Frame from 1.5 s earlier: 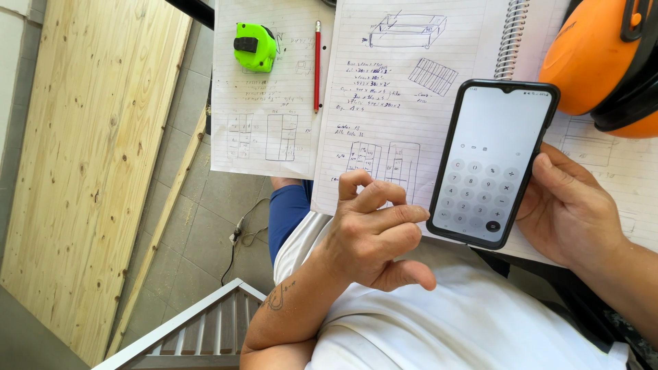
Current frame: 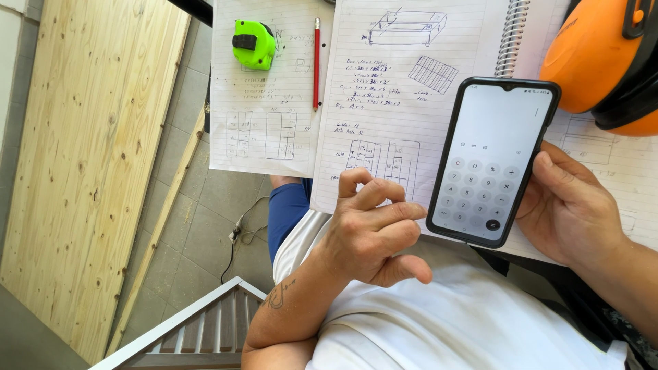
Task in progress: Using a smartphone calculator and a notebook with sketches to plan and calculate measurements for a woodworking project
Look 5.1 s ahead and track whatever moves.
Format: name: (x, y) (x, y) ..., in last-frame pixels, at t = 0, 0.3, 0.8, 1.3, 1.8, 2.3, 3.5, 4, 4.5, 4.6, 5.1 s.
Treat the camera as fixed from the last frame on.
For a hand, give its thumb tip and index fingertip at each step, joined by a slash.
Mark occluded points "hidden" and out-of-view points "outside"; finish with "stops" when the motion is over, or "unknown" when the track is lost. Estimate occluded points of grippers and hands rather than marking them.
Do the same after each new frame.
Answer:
black smartphone: (493, 162) (494, 162) (493, 162) (492, 163) (489, 160) (486, 159) (481, 159) (483, 162) (489, 163) stops
left hand: (427, 279)/(398, 241) (426, 280)/(398, 242) (426, 280)/(398, 243) (431, 288)/(405, 242) (442, 281)/(425, 229) (476, 312)/(463, 230) (484, 318)/(466, 249) (470, 311)/(454, 250) (443, 295)/(432, 240) stops
right hand: (539, 157)/(506, 152) (539, 156)/(505, 151) (539, 156)/(503, 149) (538, 157)/(505, 150) (535, 157)/(498, 143) (534, 156)/(495, 143) (532, 155)/(492, 144) (532, 156)/(494, 141) (535, 158)/(500, 149) stops

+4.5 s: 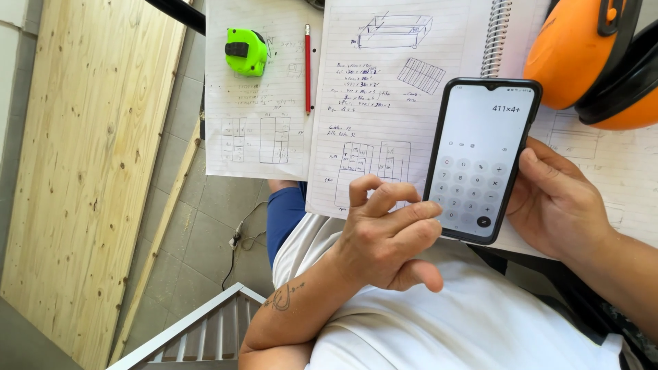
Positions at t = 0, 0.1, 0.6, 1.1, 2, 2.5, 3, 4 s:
left hand: (436, 289)/(426, 237) (433, 286)/(422, 235) (438, 286)/(424, 236) (464, 298)/(448, 240) (482, 306)/(472, 224) (437, 293)/(428, 236) (432, 284)/(419, 234) (433, 276)/(408, 244)

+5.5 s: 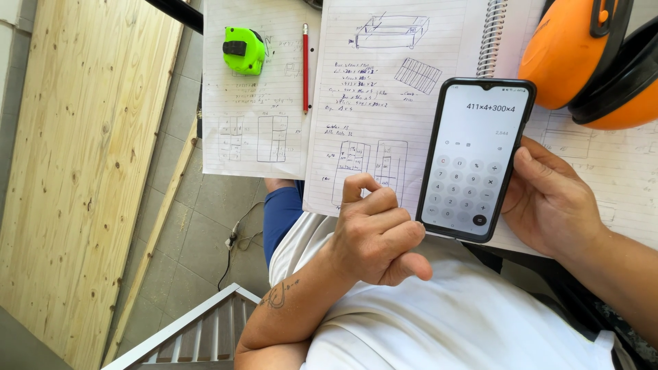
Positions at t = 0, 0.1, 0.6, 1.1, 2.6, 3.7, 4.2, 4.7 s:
left hand: (427, 274)/(402, 243) (427, 275)/(411, 236) (463, 313)/(463, 206) (416, 255)/(398, 162) (340, 352)/(378, 344) unknown

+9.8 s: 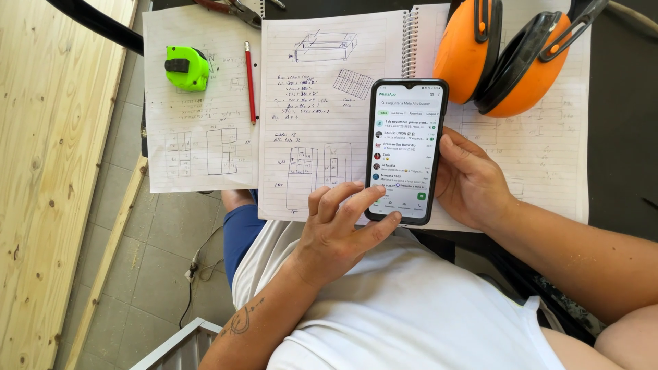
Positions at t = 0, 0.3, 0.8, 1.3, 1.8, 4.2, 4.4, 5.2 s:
black smartphone: (406, 152) (406, 151) (406, 153) (404, 160) (382, 178) (457, 157) (457, 157) hidden
left hand: (383, 218)/(400, 219) (381, 217)/(401, 219) (385, 217)/(388, 212) (389, 224)/(365, 165) (385, 252)/(363, 174) unknown
right hand: (444, 139)/(416, 127) (444, 140)/(415, 127) (444, 139)/(416, 128) (442, 158)/(419, 152) (449, 157)/(434, 161) (424, 158)/(423, 158) (418, 181)/(409, 180) (294, 221)/(262, 205)

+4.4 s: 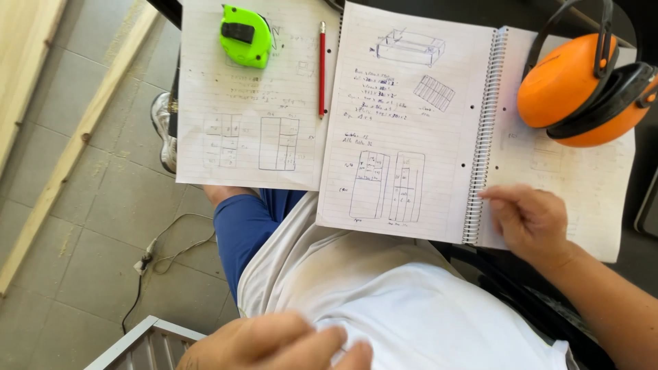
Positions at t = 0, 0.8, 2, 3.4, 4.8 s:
left hand: (326, 351)/(361, 336) (429, 251)/(374, 184) (380, 304)/(345, 229) (307, 228)/(288, 210) (378, 225)/(363, 210)
right hand: (498, 199)/(484, 196) (385, 232)/(353, 212) (341, 267)/(333, 261) (309, 218)/(274, 171) (346, 210)/(306, 182)

